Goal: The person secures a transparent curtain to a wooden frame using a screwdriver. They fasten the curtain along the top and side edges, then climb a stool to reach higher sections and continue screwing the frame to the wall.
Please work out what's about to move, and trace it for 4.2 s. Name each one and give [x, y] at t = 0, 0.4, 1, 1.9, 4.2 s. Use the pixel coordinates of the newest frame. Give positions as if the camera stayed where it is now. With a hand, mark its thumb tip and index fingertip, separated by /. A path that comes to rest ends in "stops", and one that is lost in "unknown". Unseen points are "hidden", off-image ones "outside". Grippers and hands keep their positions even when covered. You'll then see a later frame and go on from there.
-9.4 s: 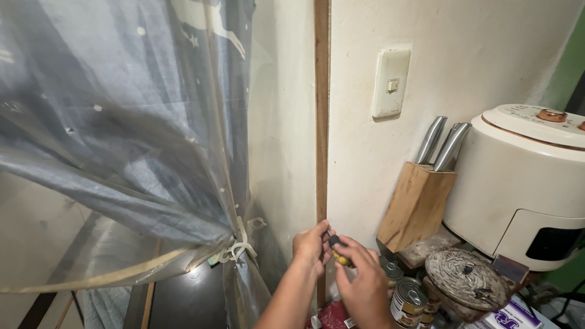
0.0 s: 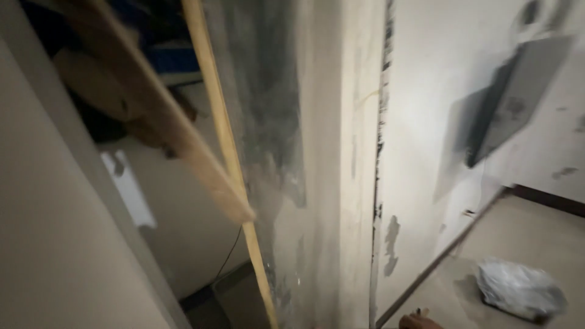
yellow and black screwdriver: hidden hidden [371, 242] [382, 77] hidden
black plastic stool: hidden outside [285, 323] hidden hidden
right hand: [404, 319]/[403, 320] outside/[343, 321] [363, 249]/[352, 245] [362, 68]/[352, 73] unknown

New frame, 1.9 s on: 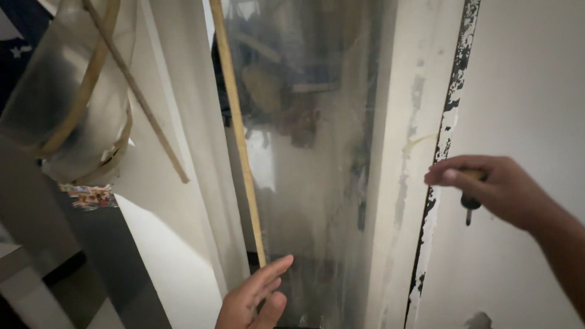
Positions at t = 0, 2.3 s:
left hand: [279, 289]/[284, 257] [521, 189]/[429, 128]

